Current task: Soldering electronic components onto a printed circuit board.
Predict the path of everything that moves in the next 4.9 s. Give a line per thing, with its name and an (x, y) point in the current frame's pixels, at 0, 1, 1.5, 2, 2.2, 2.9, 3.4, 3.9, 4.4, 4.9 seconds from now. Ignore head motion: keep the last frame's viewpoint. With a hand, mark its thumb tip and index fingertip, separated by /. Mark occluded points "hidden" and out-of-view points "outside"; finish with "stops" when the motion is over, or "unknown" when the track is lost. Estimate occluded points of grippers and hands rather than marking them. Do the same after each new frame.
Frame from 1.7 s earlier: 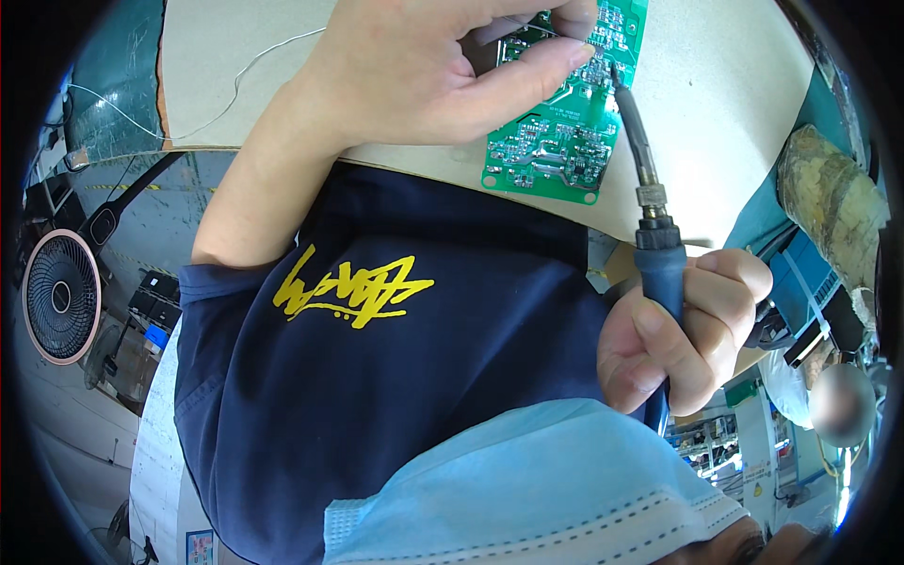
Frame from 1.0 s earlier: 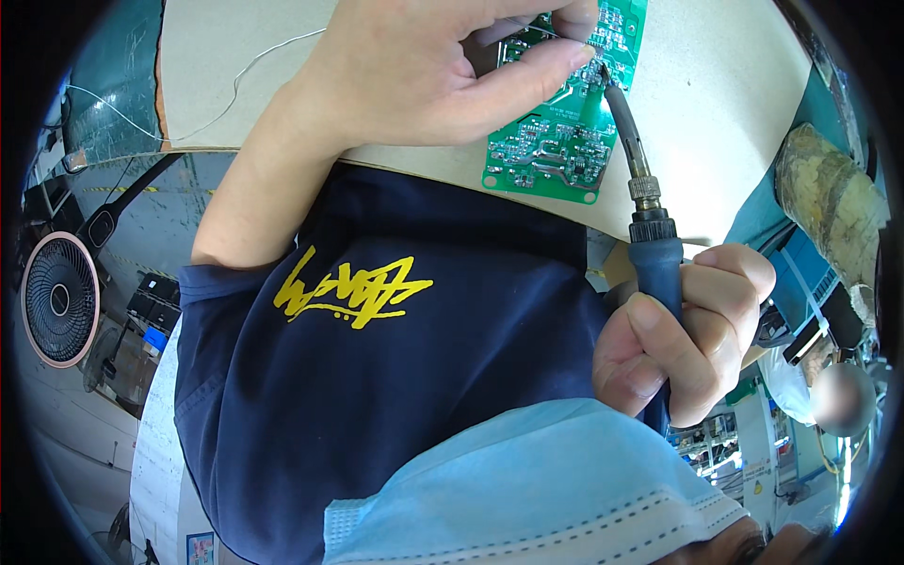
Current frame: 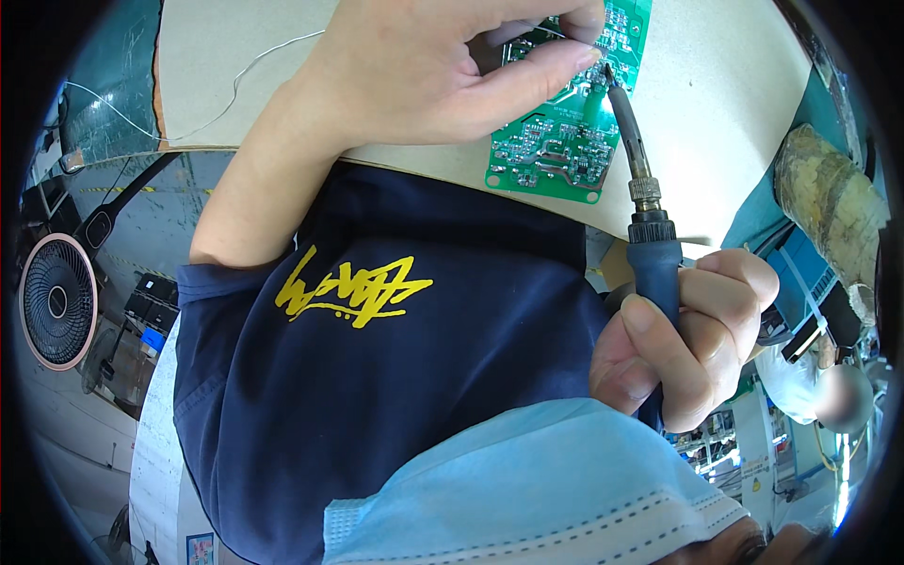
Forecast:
blue-handled soldering iron: (653, 240) (657, 244) (668, 252) (678, 259) (680, 257) (736, 180) (744, 156) (822, 234) (807, 209) (805, 196)
thin silver solder wire: (236, 78) (235, 80) (237, 79) (238, 79) (238, 78) (230, 97) (219, 126) (191, 142) (156, 43) (151, 4)
green circuit board: (571, 88) (571, 88) (571, 88) (571, 88) (571, 88) (571, 88) (568, 87) (571, 26) hidden hidden
left hand: (566, 46)/(577, 38) (563, 43)/(569, 39) (574, 46)/(585, 37) (572, 50)/(581, 41) (570, 50)/(576, 37) outside outside/(465, 2) (517, 73)/outside unknown
right hand: (632, 392)/(637, 317) (641, 386)/(642, 321) (650, 384)/(656, 329) (655, 364)/(663, 331) (663, 355)/(672, 333) (698, 317)/(750, 218) (666, 276)/(746, 180) (762, 316)/(819, 248) (768, 266)/(799, 206) (771, 266)/(795, 203)

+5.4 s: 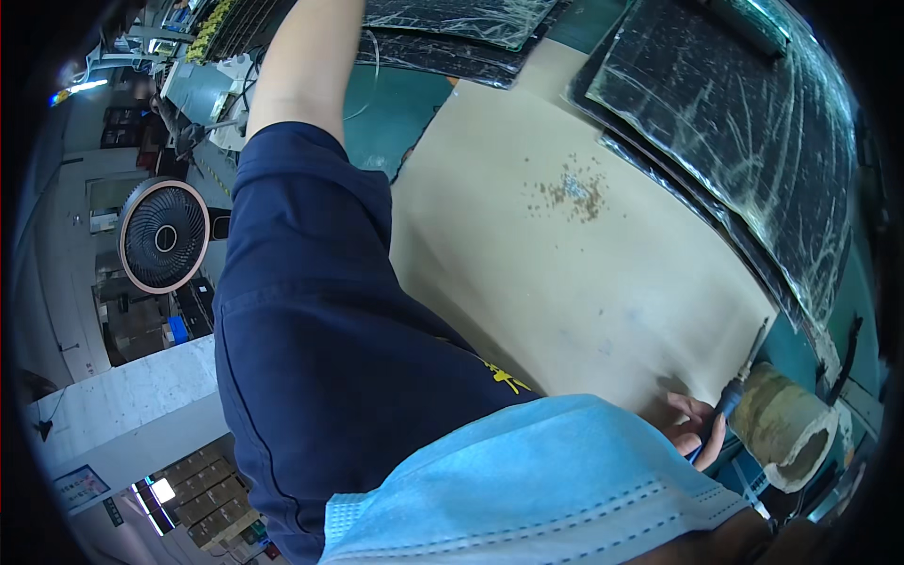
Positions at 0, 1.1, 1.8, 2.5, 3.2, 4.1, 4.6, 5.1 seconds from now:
blue-handled soldering iron: (729, 398) (745, 504) (650, 329) (656, 306) (616, 253) (622, 250) (627, 256) (619, 247)
thin silver solder wire: (371, 85) hidden (352, 231) (335, 152) (349, 163) stops
green circuit board: hidden (351, 1) (625, 327) (609, 325) (588, 333) stops
left hand: outside outside (605, 319)/(587, 357) (557, 168)/(550, 172) (553, 154)/(543, 159) (564, 154)/(555, 159) (559, 145)/(554, 146) (555, 141)/(551, 143)
right hand: (692, 448)/(727, 416) (711, 511)/(744, 502) (573, 358)/(625, 329) (625, 362)/(669, 313) (607, 287)/(635, 254) (619, 280)/(641, 248) (623, 287)/(645, 250) (617, 270)/(636, 240)

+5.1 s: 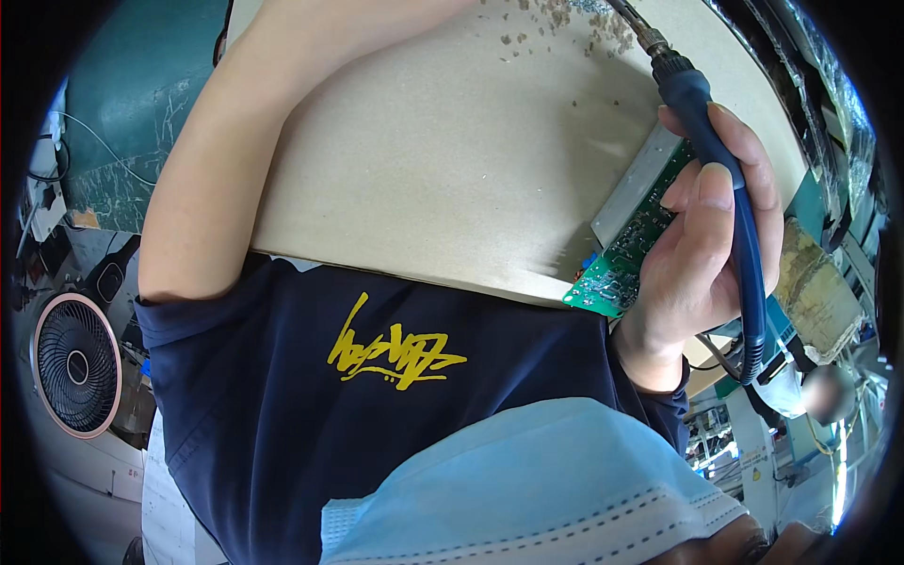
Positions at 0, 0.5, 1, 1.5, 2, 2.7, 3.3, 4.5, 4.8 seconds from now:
blue-handled soldering iron: (692, 110) (726, 163) (699, 342) (665, 341) (667, 340) (667, 340) (671, 342) (662, 358) (680, 369)
thin silver solder wire: (117, 157) (111, 169) (244, 214) (364, 260) (372, 260) (368, 256) (366, 255) (332, 247) (333, 251)
left hand: outside outside (644, 176)/(650, 174) (651, 212)/(663, 214) (658, 227)/(671, 233) (657, 223)/(671, 228) (655, 227)/(670, 232) (652, 222)/(663, 227) (660, 220)/(676, 228)
right hand: (712, 165)/(708, 97) (743, 257)/(749, 167) (695, 418)/(707, 381) (657, 425)/(671, 380) (666, 420)/(677, 376) (667, 417)/(677, 377) (663, 420)/(675, 382) (632, 423)/(648, 398) (654, 429)/(672, 415)

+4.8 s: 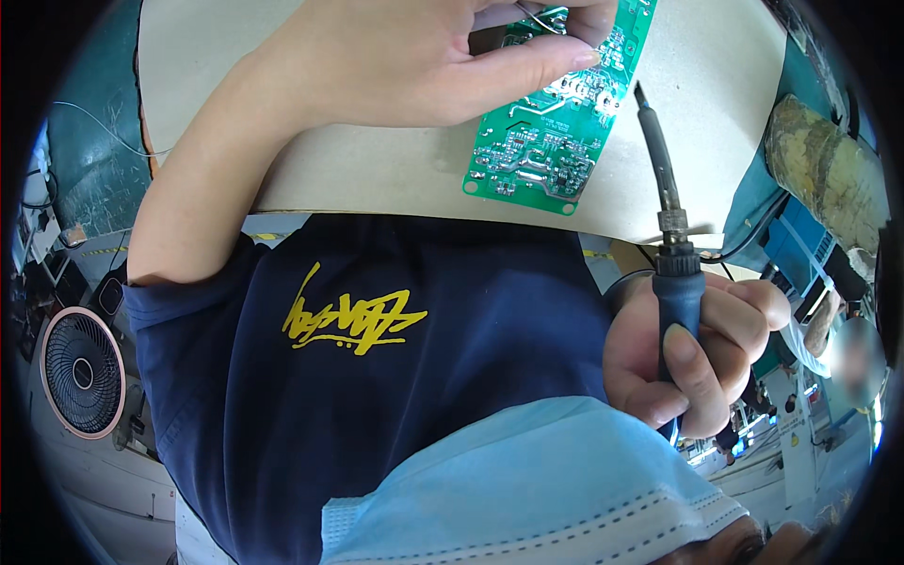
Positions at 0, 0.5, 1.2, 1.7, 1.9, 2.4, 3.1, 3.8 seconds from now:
blue-handled soldering iron: (678, 274) (709, 161) (799, 200) (794, 186) (793, 178) (776, 144) (782, 147) (727, 110)
thin silver solder wire: (147, 154) (107, 236) hidden hidden hidden hidden hidden (71, 263)
green circuit board: (559, 93) (557, 69) hidden hidden hidden hidden hidden hidden
left hand: (567, 54)/(584, 46) (489, 40)/outside unknown
right hand: (655, 379)/(675, 349) (600, 254)/(653, 157) (761, 243)/(793, 186) (762, 233)/(787, 178) (768, 238)/(788, 176) (758, 216)/(777, 155) (759, 218)/(779, 154) (633, 158)/(694, 109)

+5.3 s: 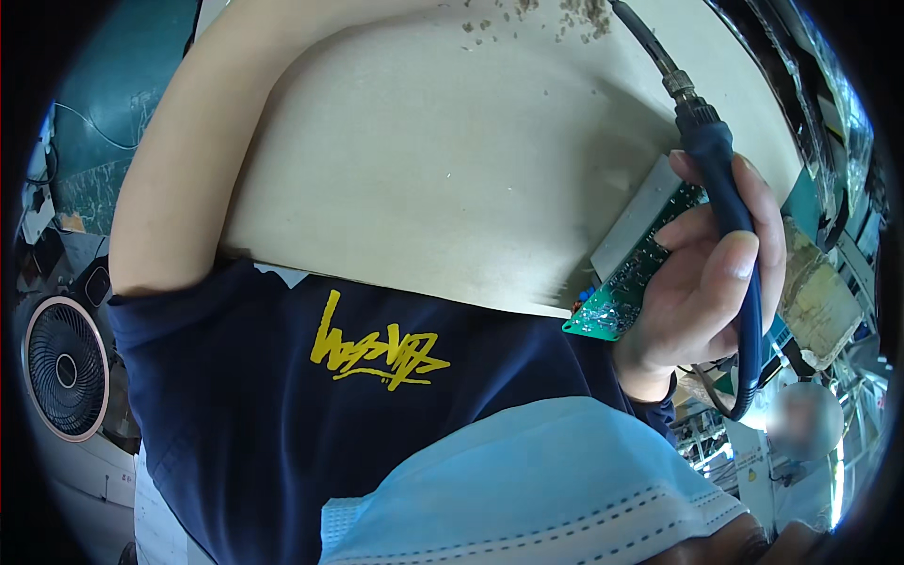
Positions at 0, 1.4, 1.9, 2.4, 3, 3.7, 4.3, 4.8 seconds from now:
blue-handled soldering iron: (710, 155) (709, 149) (753, 239) (714, 326) (699, 324) stops
thin silver solder wire: (110, 140) (118, 132) (108, 140) (369, 212) (477, 197) (492, 186) (495, 181) (506, 185)
green circuit board: (640, 261) (640, 266) (657, 244) (655, 225) stops
left hand: outside outside outside (560, 325)/(587, 317) (689, 218)/(696, 220) (675, 216)/(686, 227) (671, 219)/(686, 231) (676, 223)/(691, 237)
right hand: (749, 251)/(731, 145) (737, 240)/(722, 140) (764, 358)/(785, 260) (719, 389)/(739, 351) (707, 379)/(717, 349) stops

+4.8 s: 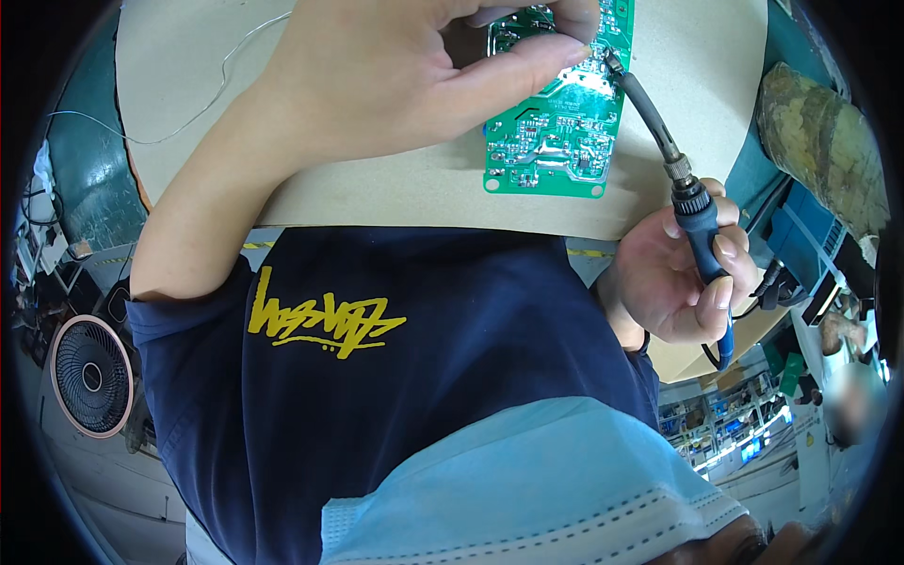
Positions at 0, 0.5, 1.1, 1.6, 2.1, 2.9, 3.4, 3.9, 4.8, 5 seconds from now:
blue-handled soldering iron: (694, 209) (694, 210) (691, 209) (691, 210) (691, 209) (690, 242) (675, 243) (660, 241) (678, 163) (802, 221)
thin silver solder wire: (225, 75) (223, 75) (225, 72) (226, 73) (227, 72) (224, 74) (222, 71) (222, 72) (158, 198) (163, 185)
green circuit board: (558, 81) (558, 81) (558, 81) (558, 81) (558, 81) (558, 81) (558, 81) (558, 81) (525, 12) (527, 14)
left hand: (550, 39)/(566, 36) (548, 39)/(565, 36) (540, 40)/(554, 38) (549, 39)/(561, 32) (547, 39)/(559, 32) (551, 39)/(567, 36) (544, 37)/(551, 34) (556, 45)/(564, 36) (509, 81)/outside (486, 91)/outside
right hand: (722, 308)/(725, 245) (718, 307)/(720, 245) (714, 307)/(716, 245) (713, 309)/(715, 247) (713, 308)/(714, 246) (687, 351)/(697, 297) (662, 369)/(672, 292) (637, 384)/(646, 301) (577, 267)/(657, 178) (731, 280)/(802, 203)

